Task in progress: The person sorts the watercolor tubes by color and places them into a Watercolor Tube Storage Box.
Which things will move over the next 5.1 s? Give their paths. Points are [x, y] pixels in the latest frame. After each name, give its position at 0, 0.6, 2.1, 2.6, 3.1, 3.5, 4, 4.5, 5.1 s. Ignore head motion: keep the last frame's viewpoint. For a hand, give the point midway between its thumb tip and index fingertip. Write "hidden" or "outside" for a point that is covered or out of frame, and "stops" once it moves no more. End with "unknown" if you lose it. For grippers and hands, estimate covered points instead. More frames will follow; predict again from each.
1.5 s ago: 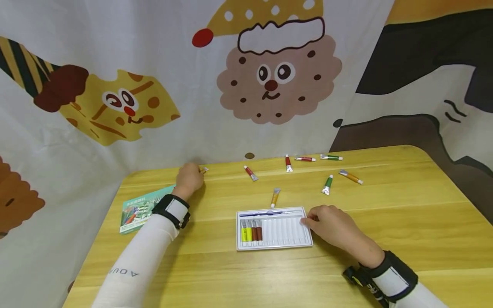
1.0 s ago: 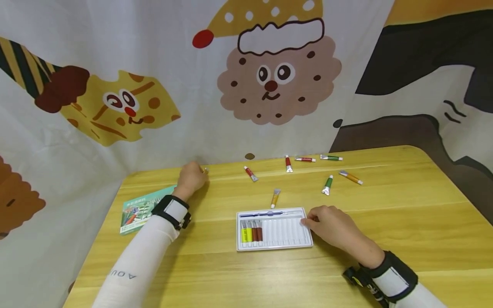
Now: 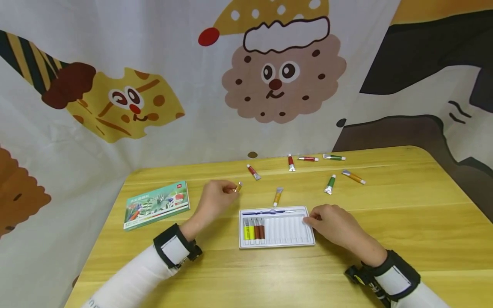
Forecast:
ochre paint tube: [235, 189] [258, 216] [266, 232] stops
left hand: [240, 193] [261, 222] [267, 230] [267, 235] [267, 236] [268, 235] [268, 232] [274, 199] [283, 194]

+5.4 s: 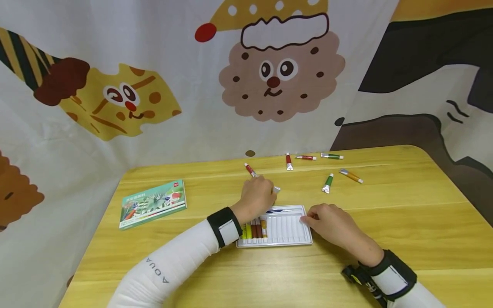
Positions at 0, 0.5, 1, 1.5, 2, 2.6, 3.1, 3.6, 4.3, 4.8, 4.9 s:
orange-yellow paint tube: [275, 192] [270, 193] [263, 198] [264, 222] [267, 227] stops
left hand: [276, 198] [270, 199] [269, 204] [268, 228] [268, 230] [267, 230] [270, 236] [270, 237] [268, 234] [269, 217] [270, 205]

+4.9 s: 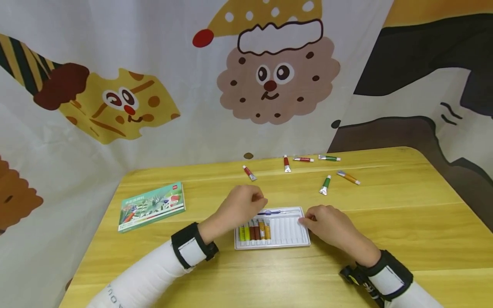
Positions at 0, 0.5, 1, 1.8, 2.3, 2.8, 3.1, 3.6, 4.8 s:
red paint tube: [249, 173] [249, 173] [250, 177] [254, 186] [259, 187] [263, 196] [264, 217] [270, 231] [273, 233]
left hand: [268, 207] [253, 170] [251, 179] [254, 194] [264, 194] [269, 203] [268, 221] [272, 231] [273, 236]

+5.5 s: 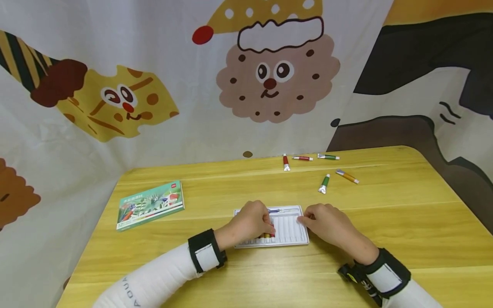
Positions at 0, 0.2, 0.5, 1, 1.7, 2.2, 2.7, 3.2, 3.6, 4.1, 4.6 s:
left hand: [272, 234] [272, 234] [272, 232] [265, 218] [231, 231] stops
right hand: [305, 225] [304, 225] [304, 225] [305, 224] [304, 225] [304, 224] [305, 219] [307, 170] [303, 164] [305, 165] [306, 168]

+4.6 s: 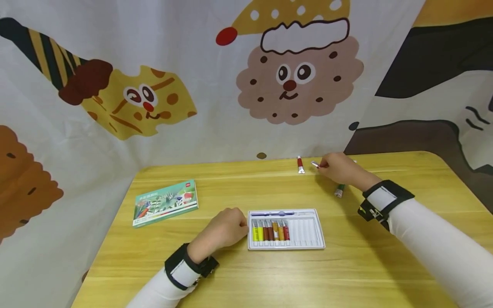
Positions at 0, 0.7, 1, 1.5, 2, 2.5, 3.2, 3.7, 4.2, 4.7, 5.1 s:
red paint tube: [321, 166] [314, 195] [305, 213] [296, 227] [293, 233] stops
right hand: [322, 171] [311, 202] [301, 221] [296, 235] [295, 235] [296, 235] [295, 235] [297, 238] [297, 239] [298, 201] [306, 170]

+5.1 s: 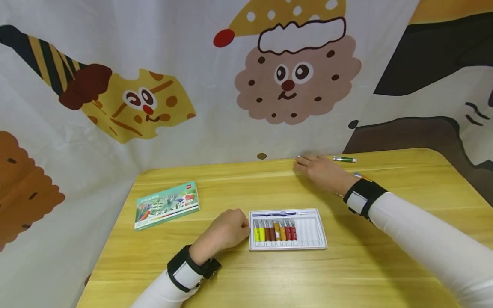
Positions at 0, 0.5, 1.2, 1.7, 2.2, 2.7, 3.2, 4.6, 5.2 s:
dark red paint tube: [300, 163] [304, 166] [311, 170] [309, 194] [304, 217] [300, 233] stops
right hand: [306, 170] [312, 168] [312, 175] [310, 193] [304, 216] [299, 231] [302, 232] [304, 240] [304, 240]

